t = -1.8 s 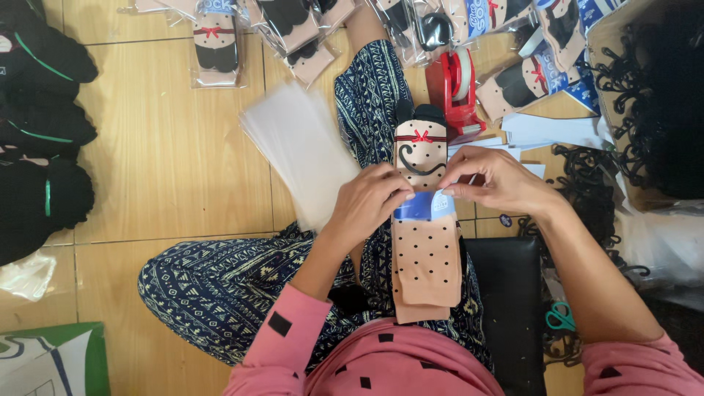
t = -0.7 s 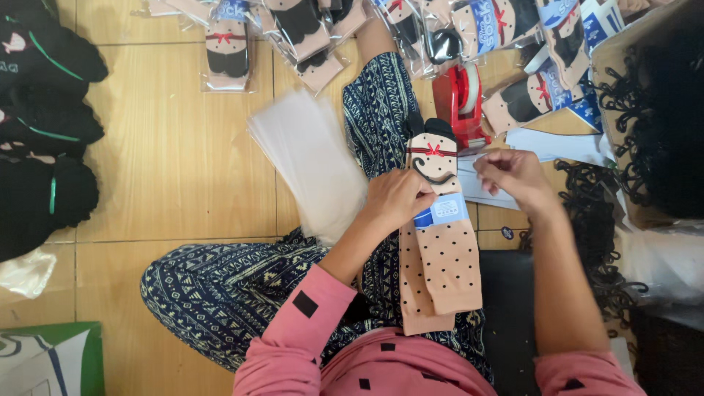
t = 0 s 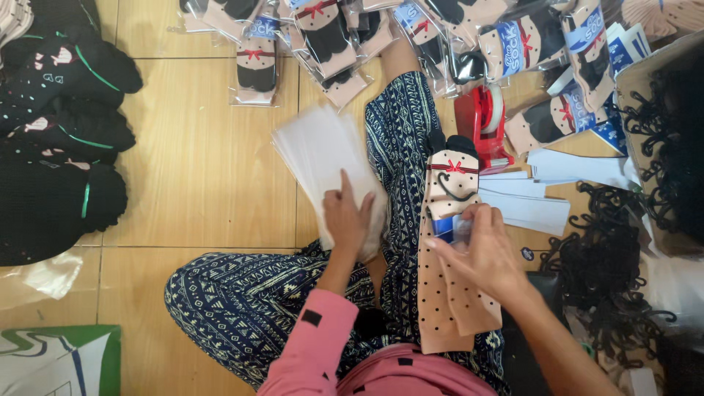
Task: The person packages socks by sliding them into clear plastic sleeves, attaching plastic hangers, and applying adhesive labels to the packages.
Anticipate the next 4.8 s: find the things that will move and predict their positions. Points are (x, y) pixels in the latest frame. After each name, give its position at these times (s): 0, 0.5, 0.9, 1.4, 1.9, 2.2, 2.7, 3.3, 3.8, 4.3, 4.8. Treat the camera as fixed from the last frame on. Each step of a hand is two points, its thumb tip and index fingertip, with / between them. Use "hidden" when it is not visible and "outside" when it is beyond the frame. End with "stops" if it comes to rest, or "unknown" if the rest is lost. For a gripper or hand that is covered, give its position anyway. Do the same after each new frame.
peach polka-dot sock pair: (466, 267) (513, 213) (484, 224) (510, 282) (472, 262) (445, 241) (421, 203) (530, 267) (489, 281) (479, 204) (484, 209)
blue and white paper label: (451, 225) (502, 192) (484, 207) (511, 280) (467, 255) (427, 221) (396, 178) (531, 268) (489, 286) (452, 205) (429, 238)
clear plastic sleeve: (328, 176) (400, 266) (435, 245) (398, 206) (394, 205) (396, 178) (424, 206) (540, 265) (493, 283) (484, 209) (528, 200)
black plastic hanger hook: (453, 189) (506, 126) (498, 138) (468, 227) (431, 205) (394, 167) (365, 144) (413, 192) (461, 240) (381, 197) hidden
left hand: (371, 188)/(343, 172) (377, 271)/(414, 257) (438, 286)/(419, 220) (395, 220)/(383, 191) (431, 247)/(422, 200) (412, 202)/(400, 181) (453, 218)/(439, 206) (521, 328)/(510, 253) (463, 245)/(450, 233) (365, 203)/(365, 195) (357, 213)/(356, 184)
right hand: (434, 239)/(467, 216) (535, 186)/(510, 172) (486, 215)/(491, 185) (517, 287)/(538, 212) (475, 261)/(491, 244) (458, 264)/(487, 279) (474, 257)/(472, 199) (566, 204)/(574, 200) (481, 238)/(479, 235) (598, 166)/(587, 159) (571, 200)/(580, 176)

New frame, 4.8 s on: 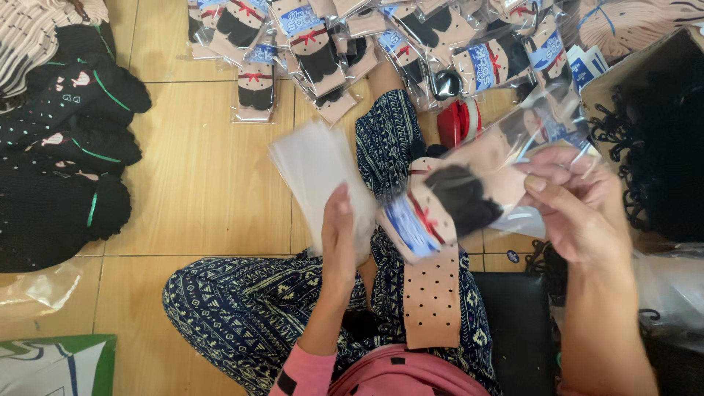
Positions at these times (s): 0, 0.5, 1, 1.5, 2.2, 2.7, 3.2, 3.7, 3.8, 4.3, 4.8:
peach polka-dot sock pair: (456, 198) (439, 177) (428, 176) (439, 183) (519, 95) hidden hidden hidden hidden hidden hidden
peach polka-dot sock pair: (431, 270) (431, 270) (431, 270) (431, 270) (431, 270) (431, 241) (424, 273) (432, 262) stops
blue and white paper label: (409, 227) (420, 178) (428, 143) (449, 149) hidden hidden hidden hidden hidden hidden hidden
clear plastic sleeve: (484, 176) (439, 175) (428, 178) (439, 183) (519, 95) hidden hidden hidden hidden hidden hidden
black plastic hanger hook: hidden hidden hidden hidden hidden hidden hidden (517, 225) (502, 206) (444, 212) (457, 204)
left hand: (344, 205)/(345, 184) (417, 203)/(416, 196) (401, 206)/(395, 223) (413, 209)/(406, 222) (407, 178)/(394, 139) (434, 230)/(441, 215) (421, 244)/(423, 242) (422, 231)/(426, 231) (426, 230)/(432, 233) (431, 236)/(439, 228) (421, 244)/(429, 238)
right hand: (530, 185)/(535, 163) (477, 223)/(483, 211) (469, 157)/(480, 154) (471, 191)/(469, 193) (566, 113)/(562, 101) (457, 144)/(454, 133) (513, 255)/(510, 252) (520, 220)/(528, 215) (501, 201)/(502, 199) (453, 214)/(459, 211) (468, 212)/(465, 206)

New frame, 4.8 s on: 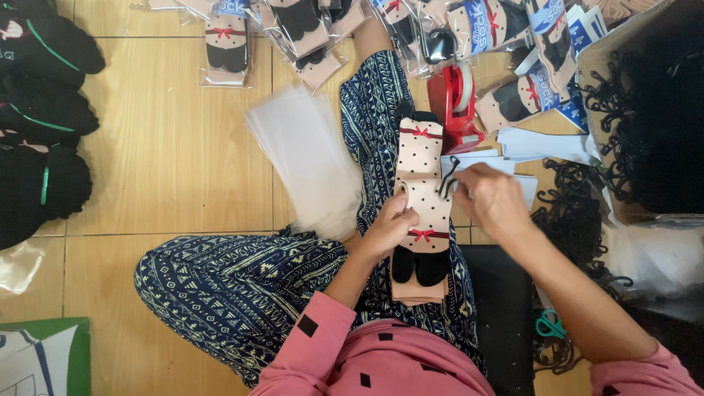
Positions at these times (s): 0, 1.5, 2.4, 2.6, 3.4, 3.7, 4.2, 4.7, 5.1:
peach polka-dot sock pair: (421, 240) (434, 243) (430, 248) (436, 250) (428, 247) (432, 247) (440, 241) stops
blue and white paper label: hidden (485, 176) (510, 158) (421, 183) (428, 211) (429, 210) (435, 204) stops
black plastic hanger hook: (448, 178) (426, 170) (423, 180) (441, 188) (423, 171) stops
left hand: (410, 220)/(418, 214) (434, 254)/(402, 279) (414, 204)/(406, 190) (424, 210)/(422, 192) (414, 194)/(412, 198) (421, 192)/(421, 197) (426, 192)/(409, 205) (426, 191)/(416, 202) (421, 192)/(419, 200)
right hand: (460, 187)/(456, 181) (491, 190)/(491, 167) (522, 153)/(527, 148) (457, 186)/(452, 173) (453, 202)/(441, 194) (441, 201)/(440, 200) (464, 126)/(474, 126) (474, 170)/(472, 173) (452, 205)/(465, 203)

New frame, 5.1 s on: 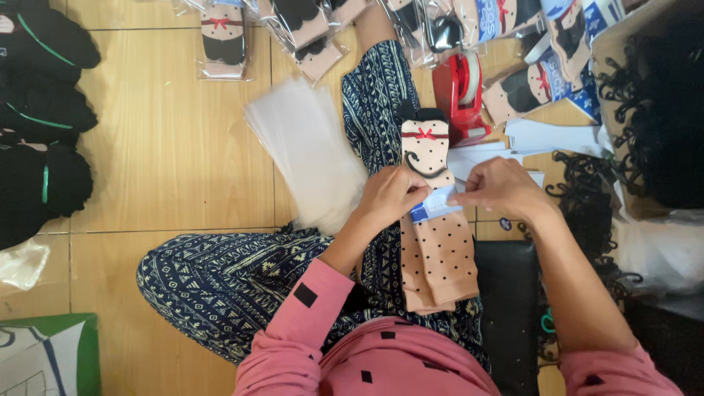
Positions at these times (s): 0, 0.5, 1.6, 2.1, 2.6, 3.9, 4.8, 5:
peach polka-dot sock pair: (444, 242) (450, 240) (462, 188) (470, 202) (453, 237) (389, 177) (464, 252) (454, 239)
blue and white paper label: (437, 204) (437, 202) (468, 151) (470, 185) (449, 229) (360, 148) (466, 259) (457, 245)
clear plastic sleeve: (306, 154) (306, 160) (378, 194) (371, 178) (378, 150) (387, 175) (461, 252) (452, 237)
black plastic hanger hook: (422, 167) (432, 164) (490, 87) (490, 118) (415, 176) (325, 105) (434, 218) (433, 204)
left hand: (425, 191)/(423, 199) (331, 184)/(322, 166) (301, 216)/(371, 190) (385, 194)/(349, 147) (404, 216)/(363, 143) (449, 212)/(432, 194) (444, 226)/(434, 213) (437, 211)/(429, 198)
right hand: (457, 204)/(471, 202) (430, 221)/(449, 203) (475, 160)/(492, 133) (487, 196)/(517, 144) (466, 227)/(483, 155) (426, 218)/(434, 183) (442, 218)/(442, 207) (442, 192)/(433, 185)

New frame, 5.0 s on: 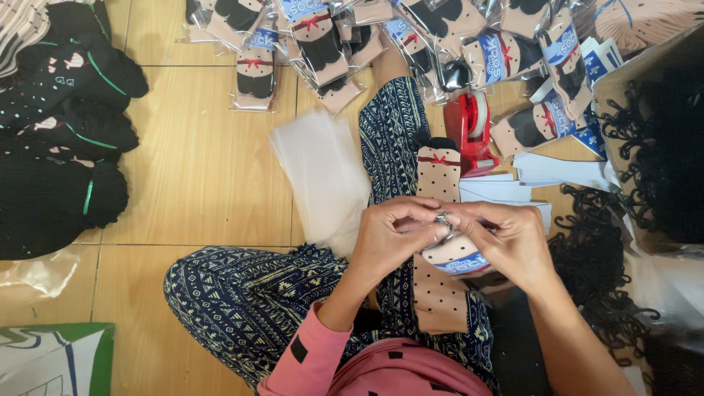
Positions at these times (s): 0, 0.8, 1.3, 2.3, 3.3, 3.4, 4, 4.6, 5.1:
peach polka-dot sock pair: (462, 259) (422, 196) (454, 167) (447, 183) (565, 38) hidden hidden hidden hidden
peach polka-dot sock pair: (440, 192) (440, 192) (440, 192) (440, 192) (440, 192) (440, 192) (444, 227) (435, 255) (433, 261)
blue and white paper label: (464, 264) (370, 212) (400, 192) (461, 152) (512, 28) hidden hidden hidden hidden
clear plastic sleeve: (460, 253) (445, 185) (454, 166) (447, 183) (565, 38) hidden hidden hidden hidden
black plastic hanger hook: (442, 225) (335, 219) hidden hidden hidden hidden hidden hidden hidden
left hand: (446, 232)/(439, 220) (332, 221)/(335, 222) (431, 179)/(431, 156) (418, 213)/(409, 223) (422, 239)/(406, 213) (434, 274)/(405, 255) (439, 260)/(422, 220) (425, 242)/(431, 233) (431, 228)/(435, 237)
right hand: (450, 214)/(442, 207) (487, 188)/(500, 153) (497, 196)/(493, 173) (479, 187)/(486, 191) (619, 43)/outside (541, 80)/(529, 91) (466, 166)/(460, 151) (542, 259)/(552, 267) (518, 233)/(529, 231)

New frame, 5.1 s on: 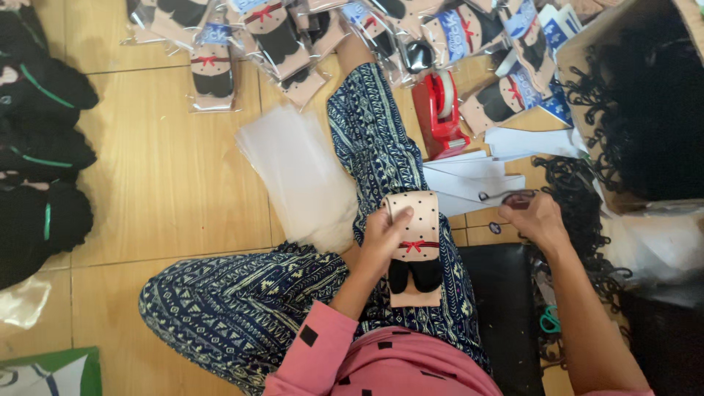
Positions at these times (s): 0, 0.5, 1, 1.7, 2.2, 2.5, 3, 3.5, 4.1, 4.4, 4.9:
peach polka-dot sock pair: (414, 246) (412, 248) (406, 220) (424, 242) (423, 240) (423, 241) (428, 241) (439, 237) (441, 240) (441, 239) (441, 184)
blue and white paper label: hidden hidden (457, 182) (485, 174) (446, 203) (418, 209) (424, 208) (429, 206) (423, 206) (424, 207) (435, 164)
clear plastic sleeve: hidden hidden hidden hidden hidden hidden hidden hidden (294, 174) (294, 174) (333, 224)
black plastic hanger hook: (504, 198) (416, 191) (388, 184) (408, 187) (412, 184) (417, 182) (416, 181) (416, 180) (420, 158) (422, 142) (427, 115)
left hand: (411, 212)/(415, 220) (404, 206)/(406, 232) (401, 242)/(390, 213) (402, 205)/(394, 195) (371, 209)/(375, 194) (396, 209)/(397, 204) (413, 197)/(404, 201) (415, 197)/(408, 205) (416, 197)/(413, 200) (359, 174)/(352, 167) (318, 223)/(327, 194)
right hand: (497, 207)/(507, 204) (453, 200)/(434, 204) (458, 176)/(457, 163) (506, 175)/(512, 173) (453, 196)/(441, 188) (441, 206)/(434, 195) (427, 195)/(423, 190) (460, 156)/(457, 159) (417, 209)/(443, 209) (415, 225)/(437, 196) (449, 157)/(444, 126)

